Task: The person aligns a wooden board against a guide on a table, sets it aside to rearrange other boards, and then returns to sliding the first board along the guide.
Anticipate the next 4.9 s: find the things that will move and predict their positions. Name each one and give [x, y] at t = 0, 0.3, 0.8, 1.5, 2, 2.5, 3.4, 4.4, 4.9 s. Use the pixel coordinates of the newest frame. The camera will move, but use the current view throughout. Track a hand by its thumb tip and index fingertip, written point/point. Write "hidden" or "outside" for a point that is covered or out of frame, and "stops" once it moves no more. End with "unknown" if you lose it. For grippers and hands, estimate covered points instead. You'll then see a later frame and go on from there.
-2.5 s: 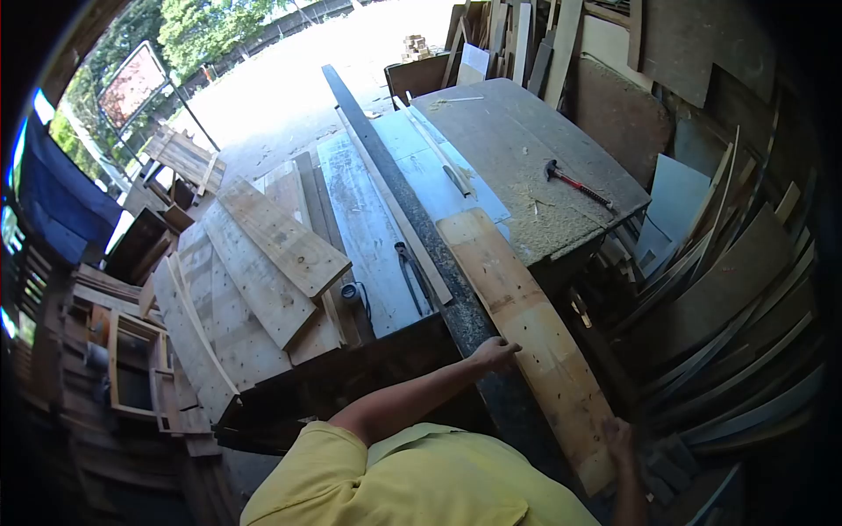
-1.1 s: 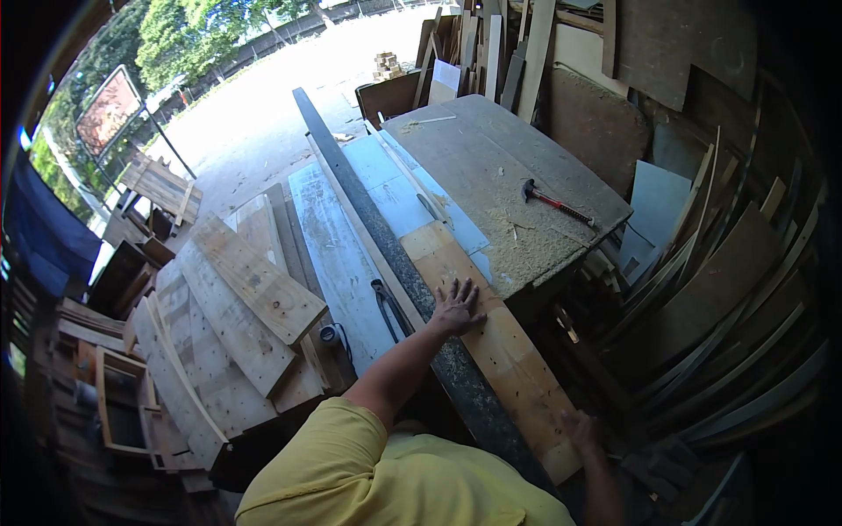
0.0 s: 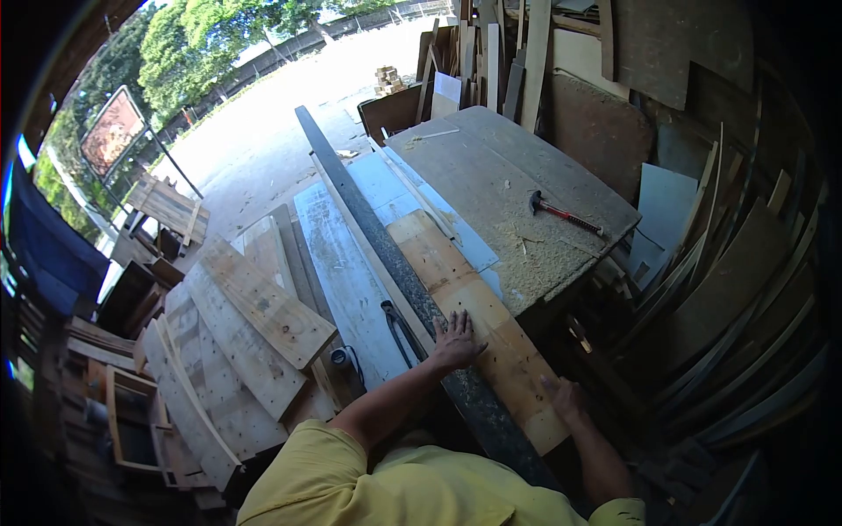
tan wooden board with nail holes: [476, 322] [469, 311] [457, 292] [449, 280] [444, 270] [427, 248] [405, 221] [398, 207] [391, 200]
right hand: [544, 379]/[560, 384] [532, 364]/[549, 372] [513, 337]/[530, 350] [539, 363]/[548, 368] [535, 351]/[536, 347] [512, 328]/[514, 322] [479, 284]/[482, 281] [435, 292]/[440, 291] [423, 275]/[428, 274]

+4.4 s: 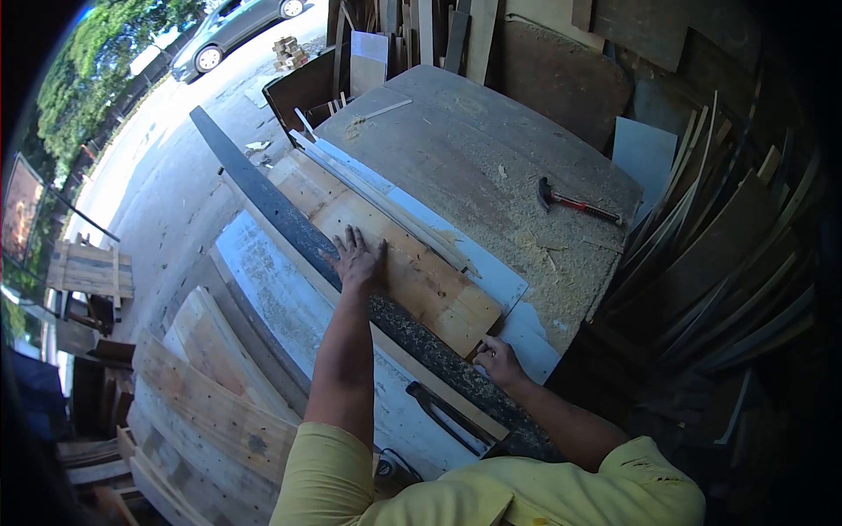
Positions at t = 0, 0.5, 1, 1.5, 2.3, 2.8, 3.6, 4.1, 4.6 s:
tan wooden board with nail holes: [382, 246] [366, 235] [348, 226] [335, 216] [368, 201] [556, 226] [664, 327] [454, 162] [575, 230]
left hand: [384, 242]/[353, 228] [364, 227]/[337, 216] unknown
right hand: [474, 359]/[478, 354] [453, 342]/[457, 337] [434, 326]/[440, 323] [411, 307]/[412, 303] [476, 235]/[474, 227] [716, 270]/[708, 249] [782, 375]/[770, 367] [558, 181]/[553, 185] [699, 296]/[690, 279]

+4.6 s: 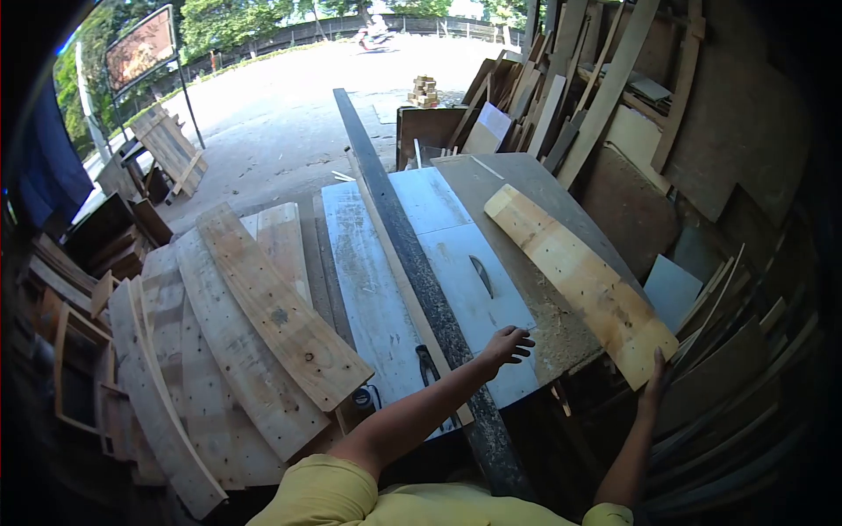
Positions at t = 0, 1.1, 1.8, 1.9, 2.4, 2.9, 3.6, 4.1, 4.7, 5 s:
tan wooden board with nail holes: [583, 279] [728, 357] [630, 429] [624, 426] [595, 437] [549, 435] [534, 429] [524, 419] [522, 411] [516, 398]
long narrow wooden stick: [404, 283] [404, 283] [410, 292] [420, 294] [497, 385] [519, 428] [483, 334] [501, 322] stops
left hand: [525, 329]/[528, 334] [713, 411]/[715, 386] [427, 310]/[416, 310] [435, 310]/[430, 315] [528, 435]/[525, 441] outside [496, 364]/[485, 344] unknown
right hand: [661, 350]/[658, 345] [697, 462]/[694, 455] [640, 499]/[629, 507] [634, 498]/[625, 505] [620, 485]/[619, 500] [587, 461]/[590, 476] [570, 455]/[570, 465] [567, 452]/[569, 461] [560, 440]/[565, 450] [553, 425]/[558, 436]

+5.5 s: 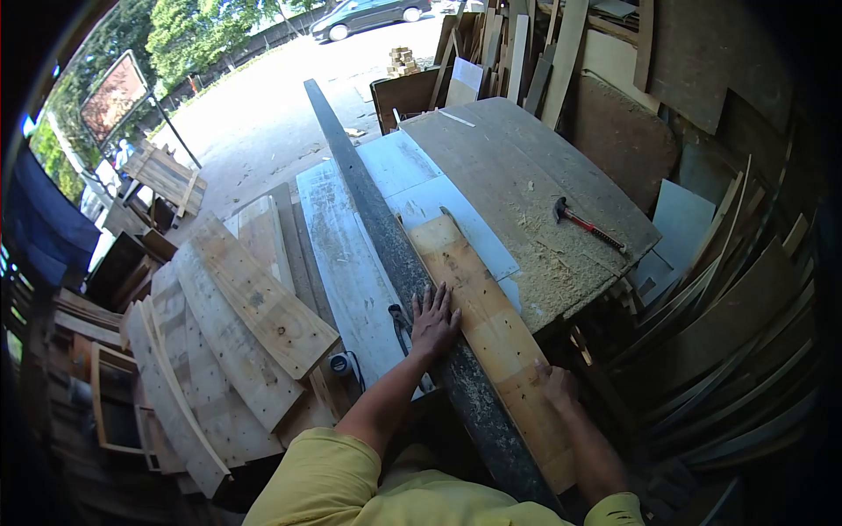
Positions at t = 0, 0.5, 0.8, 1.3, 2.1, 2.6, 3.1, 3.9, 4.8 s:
tan wooden board with nail holes: [493, 339] [485, 320] [484, 321] [491, 327] [482, 310] [475, 298] [462, 270] [438, 226] [418, 213]
right hand: [537, 363]/[548, 376] [523, 339]/[536, 356] [523, 333]/[534, 348] [574, 421]/[578, 428] [556, 384]/[558, 375] [558, 373]/[559, 366] [531, 334]/[532, 336] [493, 274]/[492, 274] [465, 311]/[466, 309]

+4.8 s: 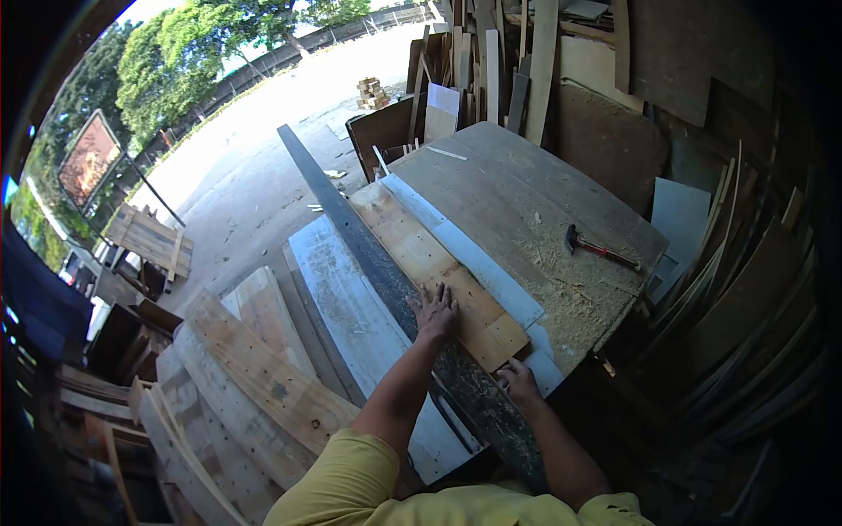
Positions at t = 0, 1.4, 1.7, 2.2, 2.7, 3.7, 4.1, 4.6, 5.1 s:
tan wooden board with nail holes: [434, 274] [389, 208] [384, 205] [382, 200] [385, 317] hidden hidden outside hidden
left hand: [456, 301]/[446, 284] [414, 252]/[403, 241] [417, 258]/[397, 244] [392, 255]/[386, 261] [419, 286]/[427, 289] [322, 463]/[298, 452] [260, 495]/[236, 487] [187, 520]/[187, 513] outside
right hand: [500, 368]/[500, 364] [439, 309]/[444, 310] [438, 290]/[441, 296] [429, 253]/[433, 262] [543, 374]/[553, 355] [496, 496]/[502, 489] outside [283, 513]/[303, 513] outside/[288, 511]

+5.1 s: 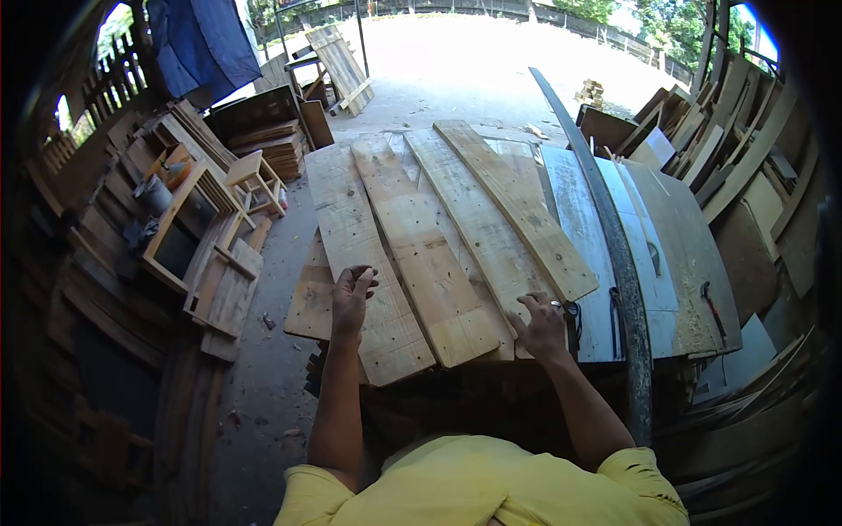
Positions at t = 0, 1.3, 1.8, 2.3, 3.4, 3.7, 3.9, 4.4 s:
pale wooden board with a dark knot: [480, 230] [499, 208] [506, 190] [504, 187] [480, 190] [482, 194] [482, 193] [516, 253]
left hand: [369, 270]/[371, 268] [416, 272]/[493, 262] [390, 239]/[497, 229] [389, 235]/[499, 228] [423, 226]/[508, 228] [423, 228]/[505, 226] [427, 230]/[505, 226] [545, 352]/[540, 362]
right hand: [507, 316]/[520, 300] [582, 278]/[558, 251] [599, 233]/[574, 203] [603, 224]/[576, 201] [587, 250]/[565, 227] [580, 261]/[557, 239] [583, 258]/[557, 240] [562, 312]/[554, 320]

